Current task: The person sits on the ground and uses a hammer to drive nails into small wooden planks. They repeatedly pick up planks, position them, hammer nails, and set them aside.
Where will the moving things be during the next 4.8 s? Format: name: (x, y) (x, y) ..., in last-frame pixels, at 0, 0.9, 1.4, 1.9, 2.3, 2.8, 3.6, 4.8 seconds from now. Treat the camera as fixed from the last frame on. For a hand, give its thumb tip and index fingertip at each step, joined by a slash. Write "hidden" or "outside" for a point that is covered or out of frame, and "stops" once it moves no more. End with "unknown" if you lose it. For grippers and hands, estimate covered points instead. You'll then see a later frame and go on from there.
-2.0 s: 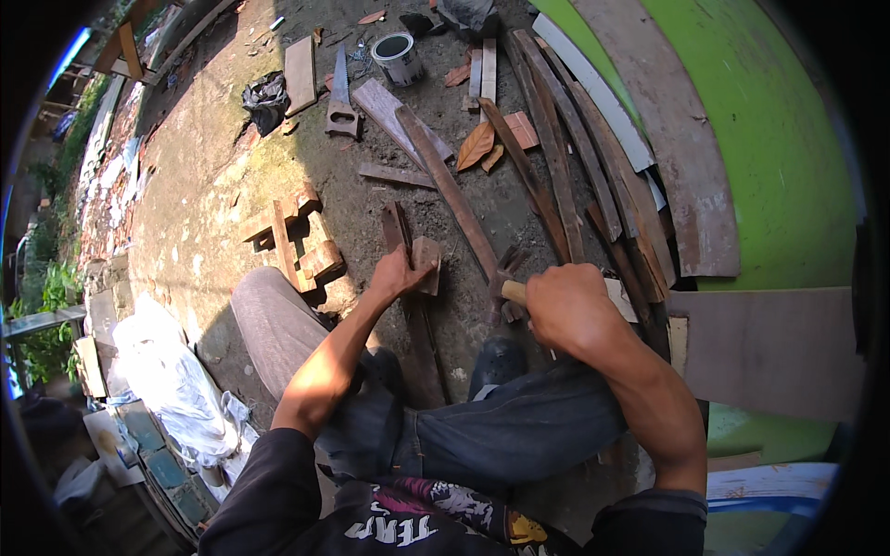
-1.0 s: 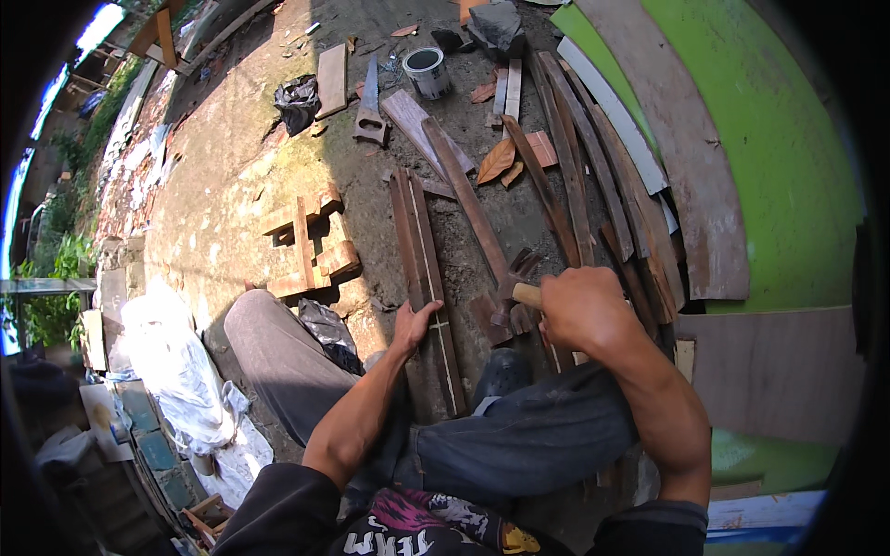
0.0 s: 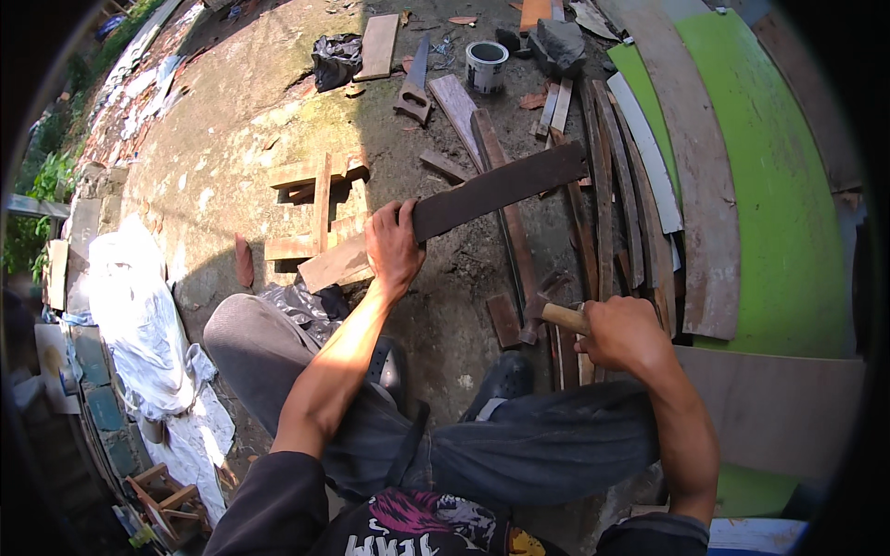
claw hammer with wooden handle: (559, 316) (538, 304) (506, 267) (474, 265) (545, 259) (555, 259) (566, 255) (549, 249)
brown plank with white cross mark: (445, 211) (449, 246) (440, 248) (416, 279) (419, 275) (417, 273) (378, 282) (427, 277)
long dark beam with white stripe: (509, 215) (509, 215) (509, 215) (509, 215) (509, 215) (506, 192) (521, 207) (535, 186)
left hand: (414, 239)/(412, 199) (445, 267)/(423, 245) (433, 258)/(418, 252) (407, 287)/(392, 273) (417, 301)/(396, 264) (411, 297)/(395, 262) (368, 307)/(350, 274) (426, 303)/(409, 266)
right hand: (578, 350)/(598, 330) (551, 322)/(572, 325) (512, 296)/(527, 294) (469, 293)/(484, 292) (525, 284)/(550, 273) (536, 282)/(546, 280) (544, 276)/(560, 273) (532, 260)/(552, 263)

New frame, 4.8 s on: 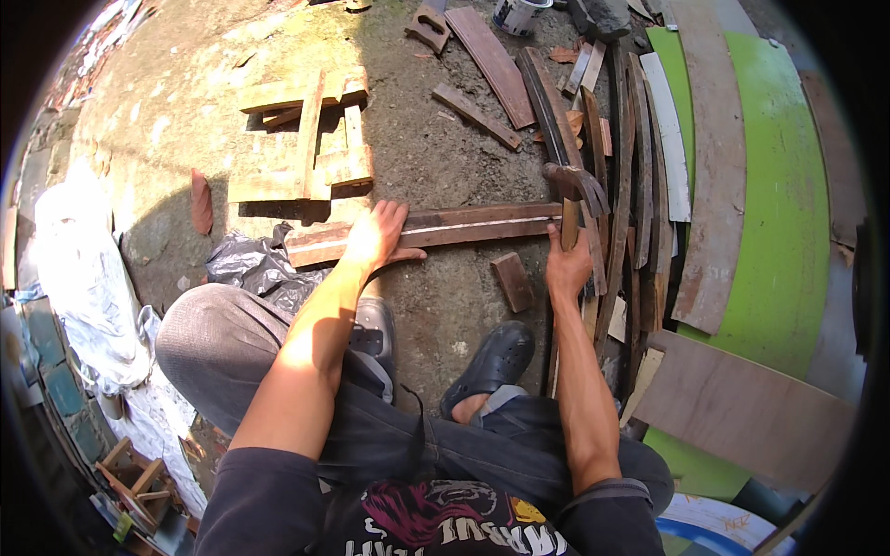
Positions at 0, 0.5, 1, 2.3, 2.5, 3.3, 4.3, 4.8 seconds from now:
claw hammer with wooden handle: (570, 217) (628, 214) (538, 222) (496, 247) (520, 282) (539, 235) (474, 226) (491, 213)
brown plank with white cross mark: (428, 229) (428, 228) (443, 229) (447, 199) (431, 236) (435, 238) (436, 250) (437, 256)
long dark beam with white stripe: (562, 146) (577, 154) stops
left hand: (421, 257)/(404, 212) (430, 249)/(408, 213) (425, 256)/(405, 216) (409, 233)/(387, 193) (402, 259)/(387, 217) (434, 250)/(392, 225) (439, 267)/(398, 240) (438, 271)/(398, 244)
right hand: (551, 226)/(569, 231) (607, 218)/(617, 225) (522, 233)/(530, 248) (468, 257)/(476, 258) (493, 279)/(496, 289) (522, 242)/(521, 253) (469, 255)/(483, 254) (484, 243)/(499, 238)

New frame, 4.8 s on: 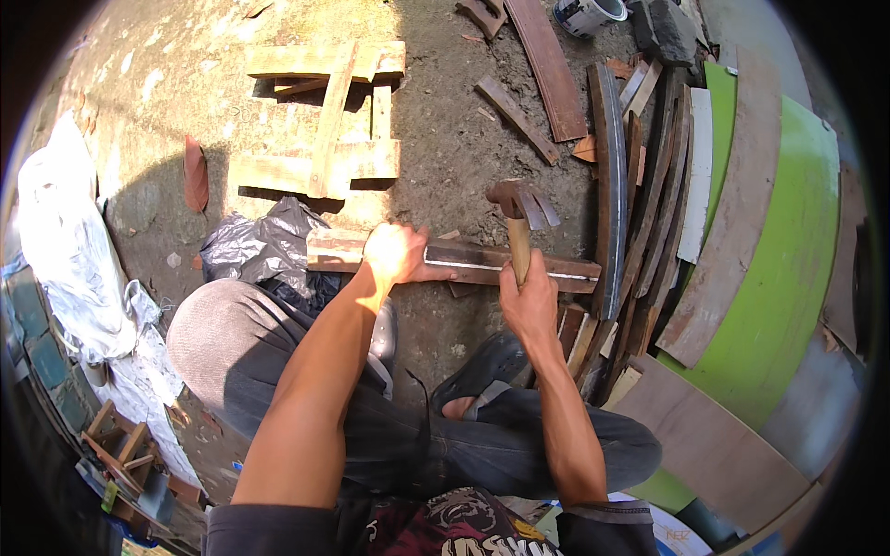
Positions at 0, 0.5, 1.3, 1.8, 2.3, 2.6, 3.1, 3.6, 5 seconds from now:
claw hammer with wooden handle: (519, 236) (549, 238) (549, 240) (527, 242) (547, 242) (507, 252) (514, 260) (535, 260) (487, 287)
left hand: (452, 279)/(412, 241) (452, 282)/(414, 243) (448, 286)/(414, 243) (448, 291)/(417, 244) (448, 291)/(415, 246) (449, 293)/(417, 248) (451, 294)/(418, 248) (439, 265)/(401, 224) (458, 201)/(417, 179)
right hand: (507, 267)/(521, 262) (529, 260)/(537, 256) (535, 268)/(542, 264) (516, 277)/(524, 270) (530, 265)/(534, 259) (509, 287)/(520, 279) (518, 292)/(529, 285) (515, 300)/(532, 284) (462, 308)/(478, 311)

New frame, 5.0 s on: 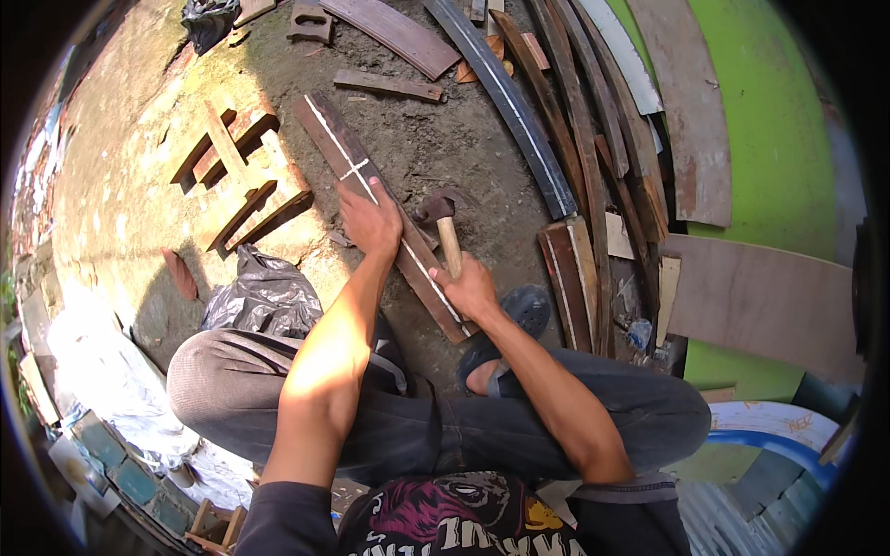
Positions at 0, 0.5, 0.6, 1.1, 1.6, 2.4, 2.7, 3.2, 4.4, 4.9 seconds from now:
claw hammer with wooden handle: (448, 239) (460, 189) (454, 180) (451, 166) (439, 175) (432, 197) (430, 212) (435, 212) (444, 163) (453, 156)
brown plank with white cross mark: (388, 217) (369, 213) (367, 212) (365, 213) (364, 211) (362, 214) (359, 208) (360, 213) (362, 219) (366, 219)
left hand: (369, 177)/(331, 181) (358, 192)/(336, 206) (359, 194)/(336, 207) (363, 201)/(339, 217) (367, 202)/(342, 217) (365, 204)/(341, 221) (365, 206)/(339, 218) (366, 206)/(340, 220) (365, 216)/(337, 231) (364, 215)/(338, 227)
right hand: (431, 270)/(455, 266) (445, 213)/(471, 215) (438, 200)/(461, 210) (435, 182)/(453, 198) (424, 188)/(443, 202) (430, 211)/(451, 229) (429, 227)/(449, 243) (434, 227)/(454, 247) (438, 180)/(445, 211) (444, 175)/(451, 201)

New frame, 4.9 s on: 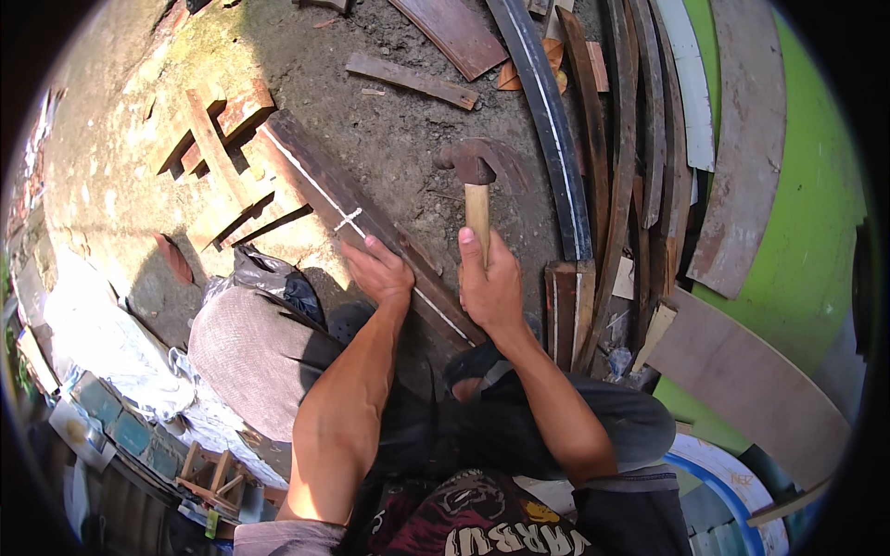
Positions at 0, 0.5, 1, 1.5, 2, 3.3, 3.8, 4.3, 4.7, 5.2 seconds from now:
claw hammer with wooden handle: (477, 204) (464, 229) (489, 275) (474, 249) (496, 261) (509, 265) (521, 251) (524, 264) (512, 269) (513, 269)
brown plank with white cross mark: (371, 234) (369, 234) (370, 238) (364, 239) (389, 249) (376, 228) (311, 236) (364, 226) (367, 189) (358, 173)
left hand: (371, 233)/(341, 235) (369, 236)/(341, 237) (388, 223)/(336, 231) (370, 238)/(348, 224) (384, 253)/(390, 222) (395, 257)/(385, 211) (256, 248)/(264, 185) (288, 252)/(307, 204) (308, 226)/(348, 237) (345, 247)/(306, 220)
right hand: (463, 235)/(465, 250) (450, 252)/(457, 267) (480, 292)/(472, 318) (443, 281)/(459, 275) (430, 294)/(458, 272) (458, 300)/(477, 263) (473, 280)/(497, 257) (482, 286)/(492, 266) (472, 295)/(478, 278) (473, 289)/(481, 279)

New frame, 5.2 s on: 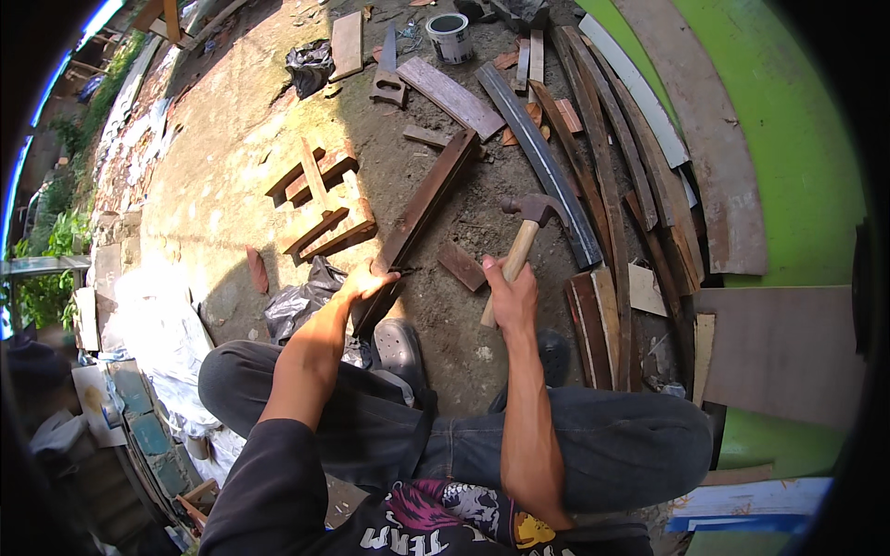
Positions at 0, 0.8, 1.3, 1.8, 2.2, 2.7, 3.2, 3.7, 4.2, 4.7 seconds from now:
claw hammer with wooden handle: (520, 249) (464, 213) (469, 175) (471, 179) (513, 192) (496, 229) (436, 187) (464, 179) (494, 245) (504, 269)
brown plank with white cross mark: (414, 222) (389, 204) (396, 216) (414, 198) (413, 212) (423, 229) (419, 242) (421, 240) (425, 235) (417, 217)
short thin wooden slat: (430, 138) (430, 138) (457, 111) stops
left hand: (399, 276)/(372, 261) (378, 235)/(365, 222) (408, 234)/(385, 222) (411, 235)/(387, 223) (407, 245)/(385, 220) (413, 263)/(395, 237) (422, 264)/(404, 234) (420, 264)/(406, 232) (419, 262)/(404, 230) (402, 239)/(392, 224)
right hand: (486, 261)/(498, 267) (444, 238)/(469, 238) (458, 203)/(472, 205) (461, 205)/(474, 206) (498, 217)/(509, 226) (483, 249)/(490, 262) (422, 212)/(435, 212) (443, 217)/(456, 225) (485, 271)/(499, 272) (495, 294)/(501, 303)

